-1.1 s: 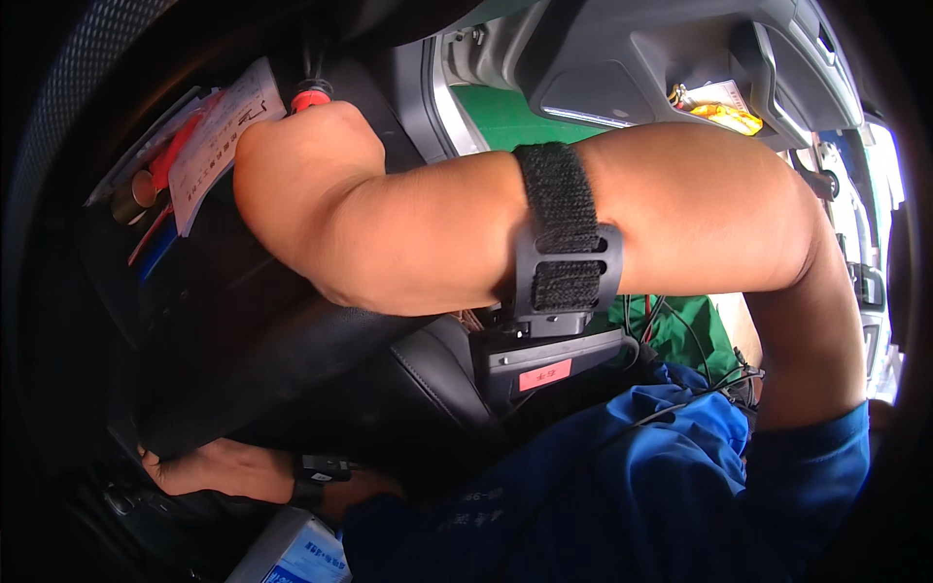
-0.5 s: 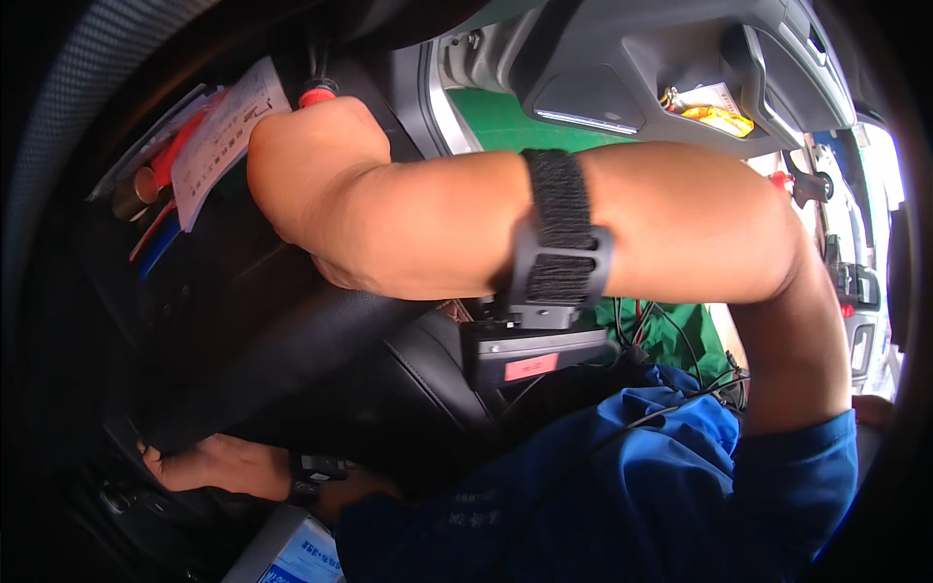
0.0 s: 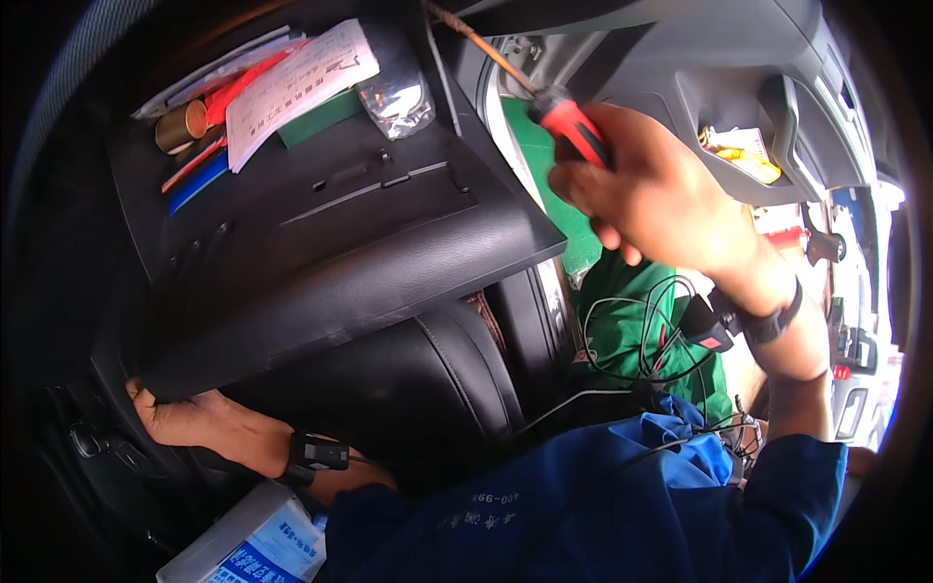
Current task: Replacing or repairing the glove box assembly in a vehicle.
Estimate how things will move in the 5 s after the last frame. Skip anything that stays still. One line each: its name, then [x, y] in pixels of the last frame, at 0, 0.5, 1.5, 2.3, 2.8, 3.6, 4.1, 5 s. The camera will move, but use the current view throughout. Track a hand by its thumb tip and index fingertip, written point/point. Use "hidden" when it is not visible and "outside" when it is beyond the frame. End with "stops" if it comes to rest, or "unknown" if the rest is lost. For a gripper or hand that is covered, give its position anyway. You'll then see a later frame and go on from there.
black glove box: [303, 197] [285, 211] [191, 278] [187, 284] [184, 287] [199, 273] [197, 266] [216, 249]
left hand: [150, 377]/[145, 367] [162, 389]/[156, 374] [157, 376]/[151, 357] [164, 375]/[158, 360] [154, 377]/[159, 354] [156, 406]/[134, 348] [161, 410]/[131, 353] [158, 412]/[140, 363]
right hand: [560, 179]/[572, 180] [530, 275]/[526, 270] [202, 218]/[188, 133] [265, 324]/[191, 293] [192, 134]/[177, 79] [169, 88]/[169, 77] [174, 87]/[172, 68] [354, 50]/outside

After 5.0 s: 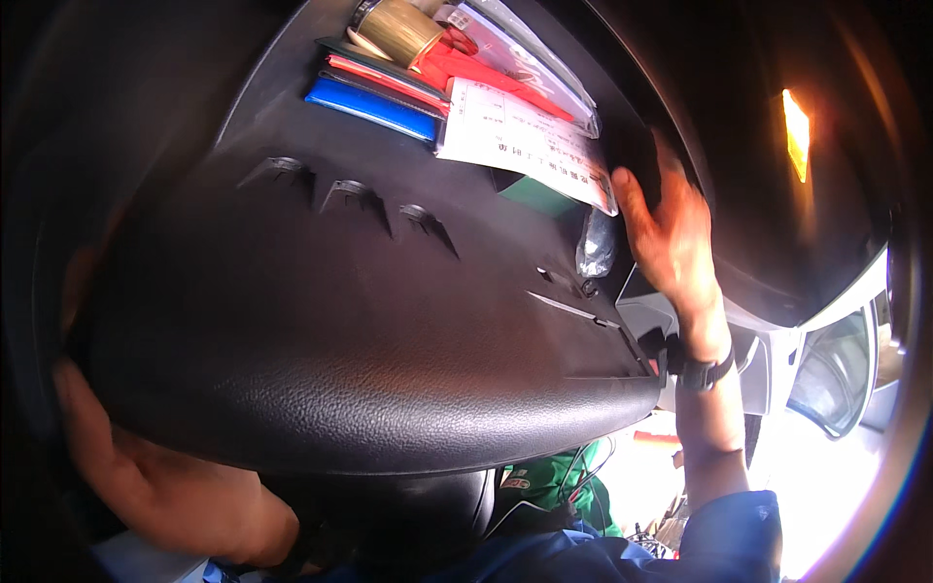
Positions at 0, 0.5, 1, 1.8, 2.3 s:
black glove box: [415, 226] [398, 217] [399, 245] [463, 295] [519, 310]
right hand: [622, 174]/[657, 118] [638, 187]/[660, 131] [608, 191]/[661, 125] [585, 218]/[656, 139] [636, 348]/[641, 315]

